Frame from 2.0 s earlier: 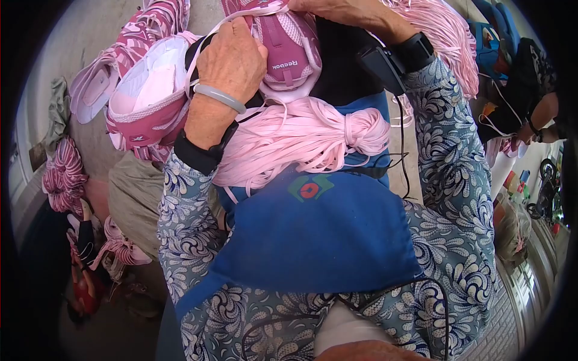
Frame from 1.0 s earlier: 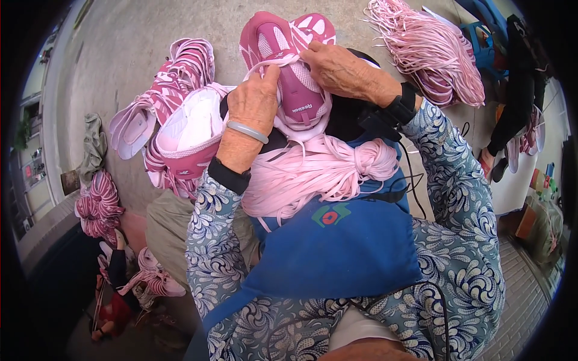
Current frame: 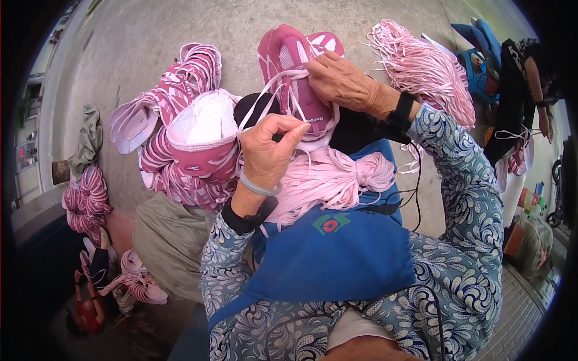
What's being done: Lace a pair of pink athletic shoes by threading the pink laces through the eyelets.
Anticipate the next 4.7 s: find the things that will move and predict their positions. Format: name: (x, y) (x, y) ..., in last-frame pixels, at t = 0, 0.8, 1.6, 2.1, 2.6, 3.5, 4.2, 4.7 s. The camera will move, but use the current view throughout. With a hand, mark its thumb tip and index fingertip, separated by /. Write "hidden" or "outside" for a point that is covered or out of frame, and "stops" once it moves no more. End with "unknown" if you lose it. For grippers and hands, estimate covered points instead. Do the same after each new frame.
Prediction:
pink Reebok athletic shoe: (296, 85) (296, 84) (315, 82) stops
pink shoelace: (282, 79) (283, 85) (289, 79) (381, 143) (335, 106) (309, 100) (323, 97) (322, 95)
left hand: (305, 126)/(300, 125) (310, 138)/(305, 138) (353, 175)/(343, 171) (359, 81)/(378, 90) (376, 177)/(357, 183) (289, 72)/(291, 79) unknown
right hand: (320, 88)/(317, 77) (325, 88)/(322, 82) (324, 129)/(324, 136) (558, 215)/(548, 227) (336, 103)/(327, 115) (323, 119)/(316, 128) (340, 122)/(340, 130) (344, 120)/(340, 130)

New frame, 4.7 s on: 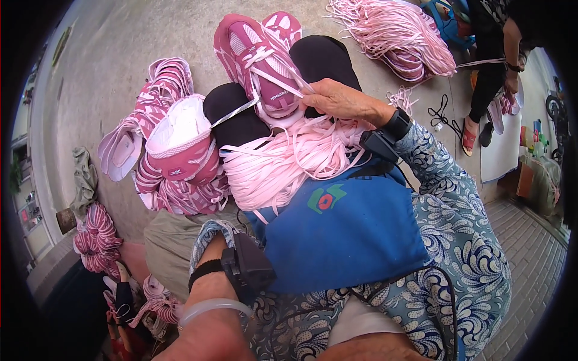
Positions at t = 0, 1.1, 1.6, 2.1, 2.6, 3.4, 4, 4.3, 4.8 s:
pink shoelace: (278, 79) (288, 79) (291, 78) (293, 80) (291, 81) (273, 85) (279, 94) (289, 83) (261, 77)
right hand: (307, 98)/(306, 109) (313, 95)/(315, 108) (317, 97)/(317, 111) (317, 96)/(318, 111) (318, 98)/(317, 110) (297, 165)/(300, 151) (300, 80)/(284, 61) (286, 84)/(274, 100) (345, 29)/(341, 34)

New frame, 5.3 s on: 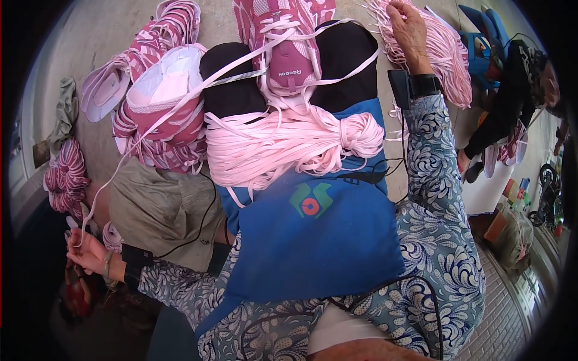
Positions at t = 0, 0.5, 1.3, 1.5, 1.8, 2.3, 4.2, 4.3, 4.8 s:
pink Reebok athletic shoe: (284, 42) (284, 42) (284, 42) (284, 42) (284, 42) (273, 50) stops
pink shoelace: (282, 39) (275, 40) (271, 37) (274, 37) (275, 37) (269, 37) (259, 22) (261, 23) (253, 23)
left hand: (69, 254)/(72, 251) (254, 74)/(255, 72) (243, 47)/(241, 48) (242, 43)/(242, 54) (242, 40)/(244, 50) (257, 57)/(241, 41) (280, 40)/(276, 36) (278, 41)/(275, 36) (288, 36)/(275, 31)
right hand: (393, 8)/(394, 6) (338, 74)/(337, 68) (356, 73)/(356, 70) (350, 82)/(347, 69) (327, 86)/(327, 81) (317, 52)/(314, 47) (289, 27)/(295, 28) (288, 30)/(293, 30) (286, 42)/(285, 33)

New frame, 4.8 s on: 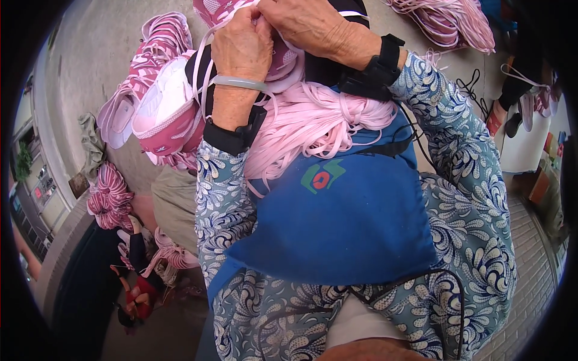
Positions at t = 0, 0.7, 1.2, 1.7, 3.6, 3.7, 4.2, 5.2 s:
pink Reebok athletic shoe: (264, 36) (246, 33) (246, 33) (246, 33) (250, 26) (248, 28) (259, 36) (259, 36)
pink shoelace: (231, 14) (244, 114) (255, 134) (293, 68) (261, 41) (262, 44) (277, 49) (257, 23)
left hand: (272, 14)/(258, 13) (257, 234)/(260, 220) (264, 50)/(306, 57) (355, 136)/(359, 139) (266, 64)/(260, 52) (264, 67)/(264, 67) (290, 84)/(296, 97) (120, 255)/(122, 256)
right hand: (273, 21)/(269, 12) (246, 124)/(242, 113) (256, 302)/(252, 288) (277, 50)/(269, 69) (267, 16)/(265, 5) (264, 14)/(266, 8) (296, 19)/(307, 27) outside

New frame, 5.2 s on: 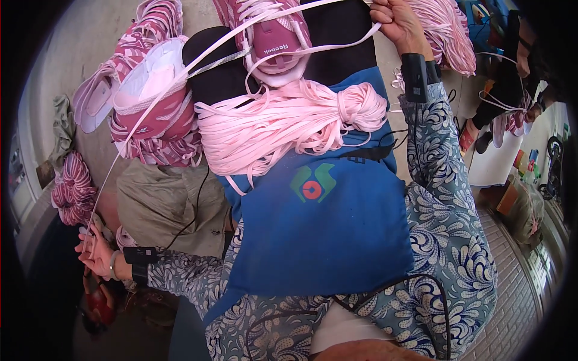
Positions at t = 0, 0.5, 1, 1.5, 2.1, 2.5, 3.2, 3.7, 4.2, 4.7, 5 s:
pink shoelace: (269, 14) (261, 18) (268, 16) (259, 20) (266, 17) (269, 20) (262, 22) (268, 18) (264, 19) (245, 17) (253, 14)
left hand: (81, 252)/(83, 253) (99, 167)/(87, 142) (231, 25)/(228, 30) (236, 34)/(226, 32) (220, 25)/(222, 28) (229, 45)/(229, 50) (230, 30)/(230, 34) (242, 20)/(240, 30) (239, 29)/(227, 27) (242, 21)/(238, 13) (243, 25)/(248, 18)
right hand: outside outside (324, 41)/(320, 30) (358, 30)/(354, 22) (337, 46)/(334, 39) (319, 27)/(317, 19) (307, 12)/(309, 12) (303, 5)/(310, 5) (300, 4)/(312, 3) (306, 23)/(304, 6) (306, 16)/(306, 7)

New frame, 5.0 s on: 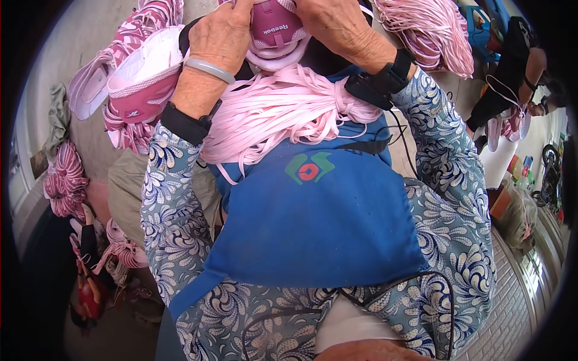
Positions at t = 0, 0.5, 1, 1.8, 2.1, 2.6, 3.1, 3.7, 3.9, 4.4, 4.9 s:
pink Reebok athletic shoe: (273, 13) (274, 14) (278, 18) (267, 13) (259, 12) (261, 5) (264, 8) (261, 12) (265, 9) (262, 11) (263, 14)
pink shoelace: (253, 3) (258, 11) (264, 20) outside outside (266, 0) (261, 1) (258, 2) outside (269, 15) (258, 10)
left hand: (243, 13)/(248, 6) (259, 10)/(262, 3) (264, 25)/(266, 19) (246, 25)/(244, 20) (242, 21)/(237, 19) (249, 22)/(252, 15) (251, 19)/(241, 19) (257, 19)/(252, 12) (268, 14)/(269, 6) (380, 132)/(378, 126) (242, 29)/(245, 26)
right hand: (306, 7)/outside (288, 5)/outside (304, 12)/(306, 5) (307, 71)/(309, 66) (312, 47)/(311, 42) (291, 19)/(291, 10) (281, 19)/(279, 7) (278, 17)/(278, 7) (288, 14)/(292, 5) outside (294, 7)/outside

